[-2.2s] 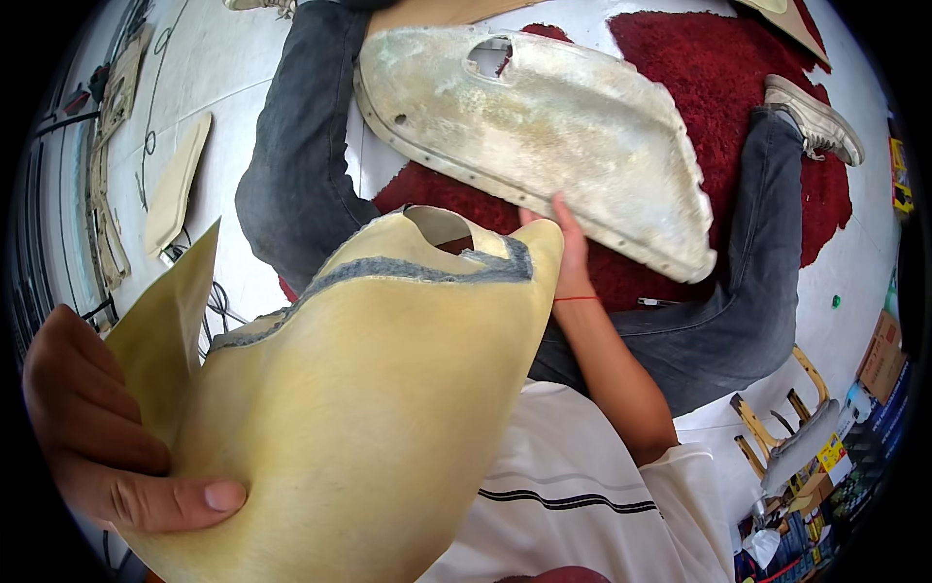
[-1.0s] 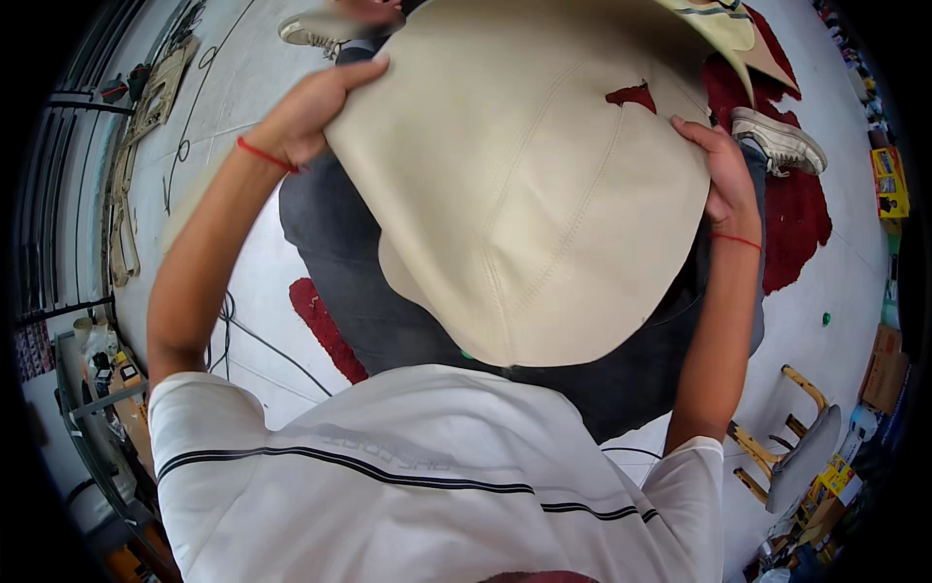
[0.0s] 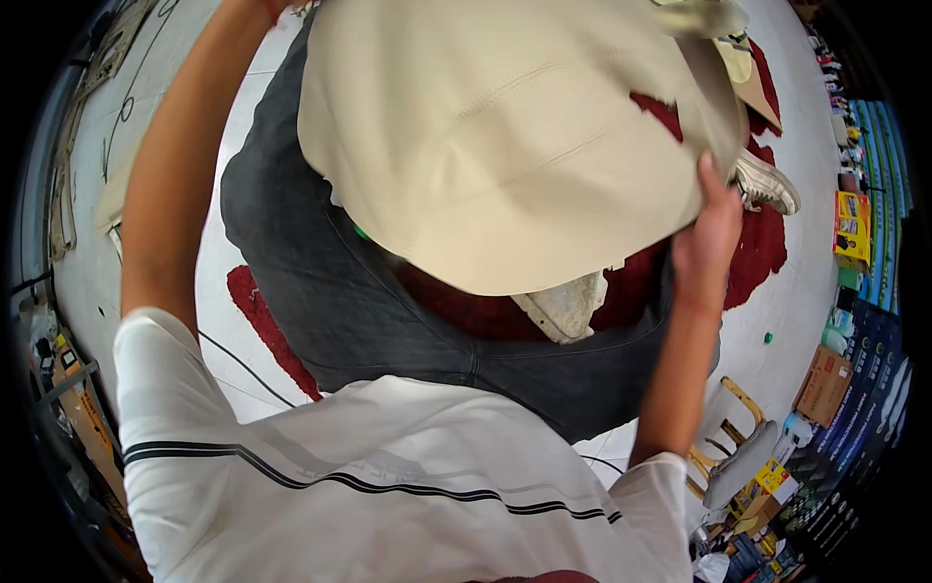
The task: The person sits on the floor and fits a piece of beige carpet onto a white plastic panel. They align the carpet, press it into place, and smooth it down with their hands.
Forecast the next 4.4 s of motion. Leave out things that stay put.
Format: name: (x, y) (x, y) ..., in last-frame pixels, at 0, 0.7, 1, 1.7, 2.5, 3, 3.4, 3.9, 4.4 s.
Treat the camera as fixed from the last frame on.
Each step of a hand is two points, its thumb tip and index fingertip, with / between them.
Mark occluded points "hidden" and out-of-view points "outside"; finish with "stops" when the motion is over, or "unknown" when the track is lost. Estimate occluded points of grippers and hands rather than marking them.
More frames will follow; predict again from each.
beige stitched upholstery cover: (510, 131) (576, 120) (621, 131) (698, 102) (849, 119) (775, 175) (706, 119) (539, 91) hidden
white plastic panel with hole: (561, 303) (561, 303) (561, 303) (509, 199) (524, 187) (479, 192) (412, 264) stops
left hand: outside outside (632, 7)/outside (435, 192)/(418, 200) (503, 182)/(450, 143) (445, 124)/(406, 110) outside (463, 130)/(469, 120) (201, 145)/(230, 124)
right hand: (704, 155)/(693, 142) (539, 276)/(592, 223) (594, 258)/(633, 208) (697, 155)/(726, 141) (715, 64)/(769, 35) (586, 90)/(629, 52) (584, 147)/(591, 116) (637, 127)/(625, 125) (642, 175)/(624, 168)

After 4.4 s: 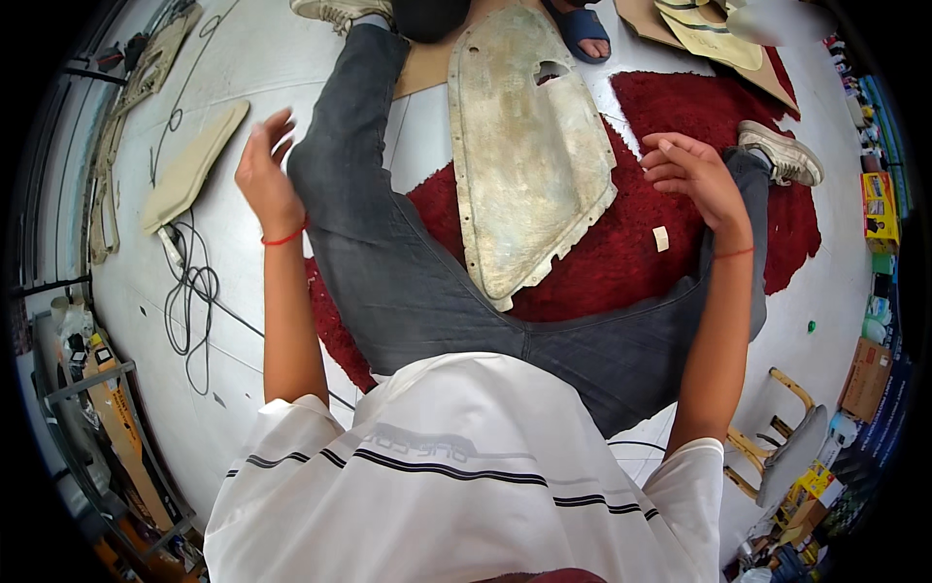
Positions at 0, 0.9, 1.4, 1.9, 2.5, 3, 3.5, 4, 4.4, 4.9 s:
white plastic panel with hole: (527, 157) (484, 151) (438, 142) (456, 141) (477, 140) (477, 140) (477, 140) (477, 140) (508, 174) (493, 166)
left hand: (257, 126)/(283, 112) (290, 277)/(318, 267) (386, 202)/(369, 183) (334, 295)/(306, 269) (331, 279)/(300, 265) (344, 282)/(311, 267) (336, 285)/(307, 270) (373, 173)/(359, 187) (434, 206)/(422, 239) (416, 215)/(432, 227)
right hand: (662, 145)/(645, 143) (468, 239)/(479, 239) (722, 264)/(724, 243) (828, 378)/(794, 403) (744, 364)/(737, 371) outside/(691, 5) (687, 34)/(683, 40) (607, 98)/(612, 120) (595, 139)/(571, 160) (463, 51)/(473, 68)

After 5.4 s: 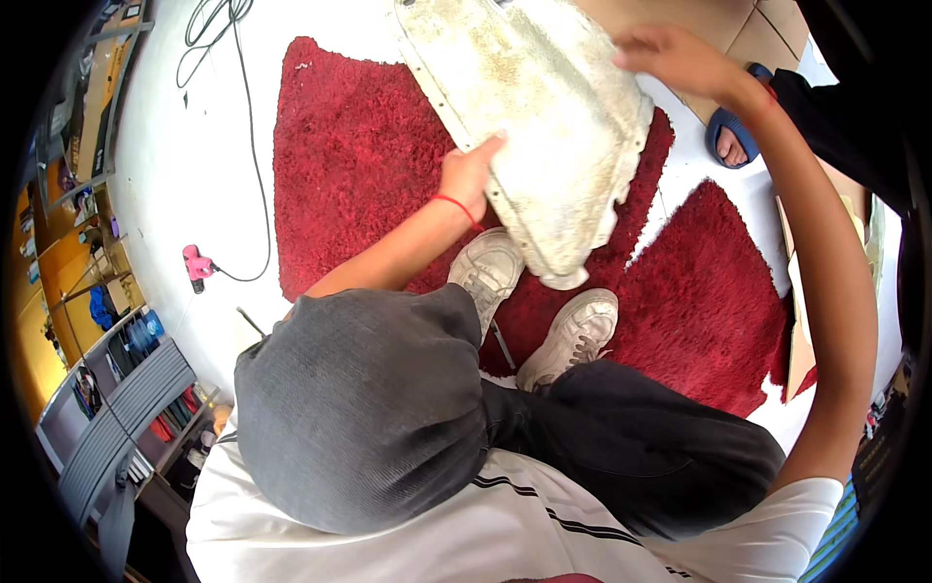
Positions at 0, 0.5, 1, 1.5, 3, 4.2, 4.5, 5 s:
beige stitched upholstery cover: (774, 27) (774, 27) (774, 27) (774, 27) (774, 27) (801, 195) (776, 141) (730, 96)
white plastic panel with hole: (539, 109) (434, 143) (614, 148) (612, 149) (597, 118) (599, 180) stops
left hand: (494, 124)/(496, 125) (303, 124)/(293, 118) (599, 11)/(584, 3) (423, 89)/(450, 95) (435, 29)/(405, 32) outside (568, 39)/(590, 62) (589, 86)/(597, 110)
right hand: (624, 57)/(626, 44) (731, 126)/(741, 79) (746, 192)/(733, 202) (738, 190)/(725, 196) (716, 226)/(717, 212) (741, 256)/(750, 211) (675, 311)/(679, 257) (666, 193)/(674, 105)

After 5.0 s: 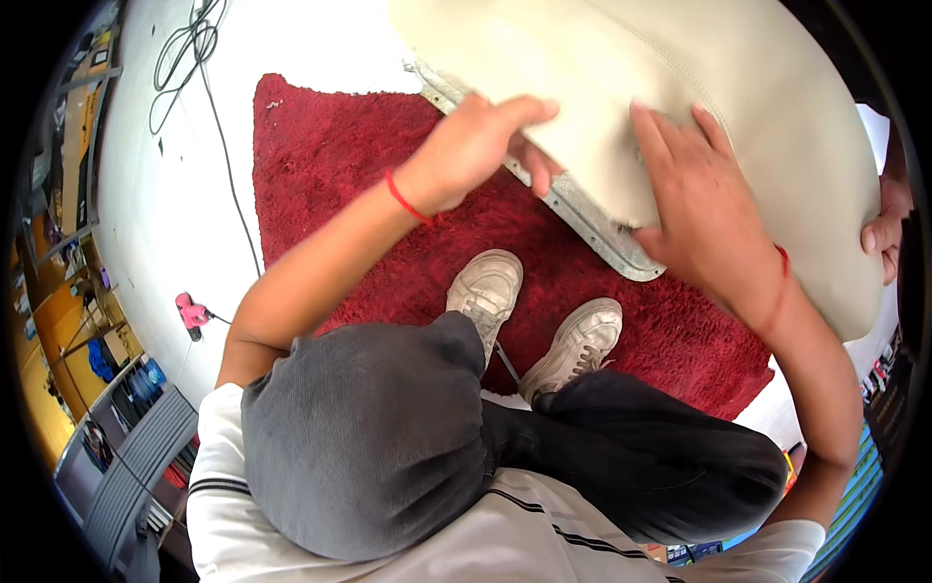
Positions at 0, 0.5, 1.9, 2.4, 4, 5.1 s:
beige stitched upholstery cover: (699, 87) (734, 57) (638, 105) (686, 102) (653, 105) (673, 104)
left hand: (557, 101)/(567, 123) outside outside outside outside outside
right hand: (647, 198)/(645, 109) (704, 104)/(677, 106) (575, 183)/(591, 120) (626, 113)/(613, 114) (582, 134)/(585, 114) (582, 108)/(586, 117)

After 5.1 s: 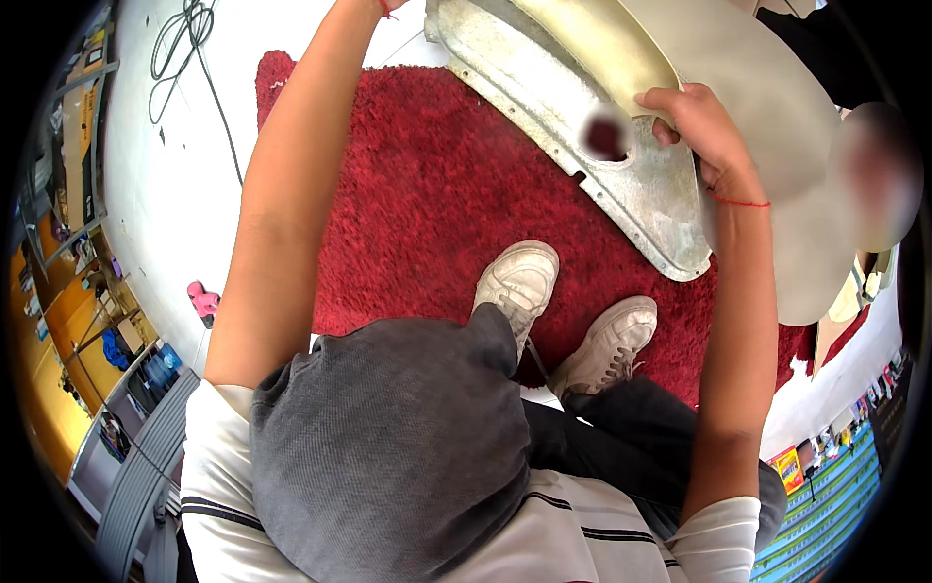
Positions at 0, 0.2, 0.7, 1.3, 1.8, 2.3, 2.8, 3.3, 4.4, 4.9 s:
beige stitched upholstery cover: (721, 95) (725, 105) (732, 107) (706, 85) (711, 86) (706, 85) (702, 86) (708, 83) (716, 95) (712, 94)
right hand: (641, 97)/(643, 108) (621, 130)/(618, 126) (625, 104)/(627, 95) (619, 107)/(624, 107) (620, 108)/(626, 107) (615, 106)/(623, 107) (611, 115)/(617, 112) (623, 110)/(625, 105) (620, 110)/(619, 112) (619, 110)/(617, 113)

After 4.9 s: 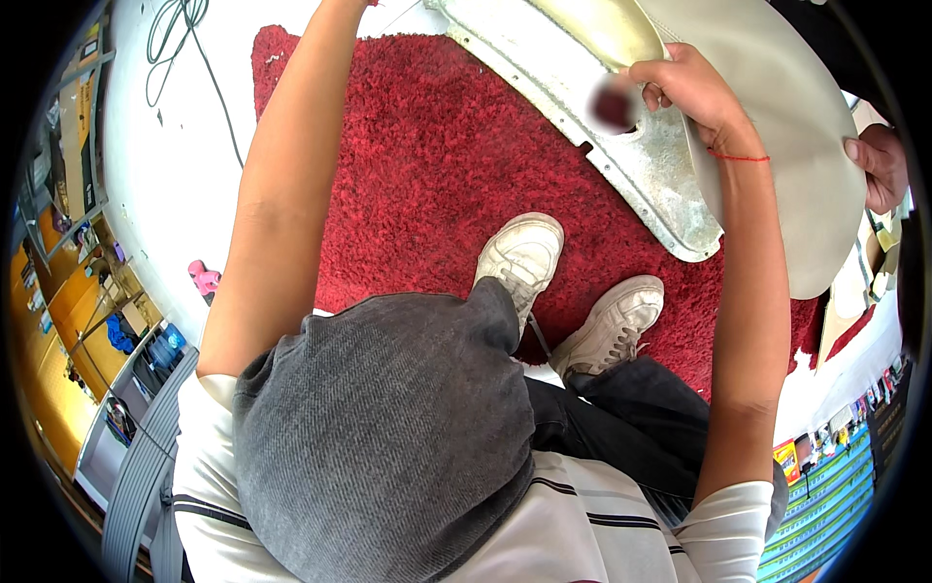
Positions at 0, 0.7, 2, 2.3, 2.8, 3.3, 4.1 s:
beige stitched upholstery cover: (728, 70) (731, 73) (725, 68) (723, 67) (716, 75) (712, 76) (700, 61)
right hand: (629, 79)/(628, 83) (640, 57)/(629, 71) (637, 64)/(627, 81) (634, 65)/(625, 85) (623, 84)/(624, 96) (619, 91)/(631, 107) (612, 94)/(623, 108)

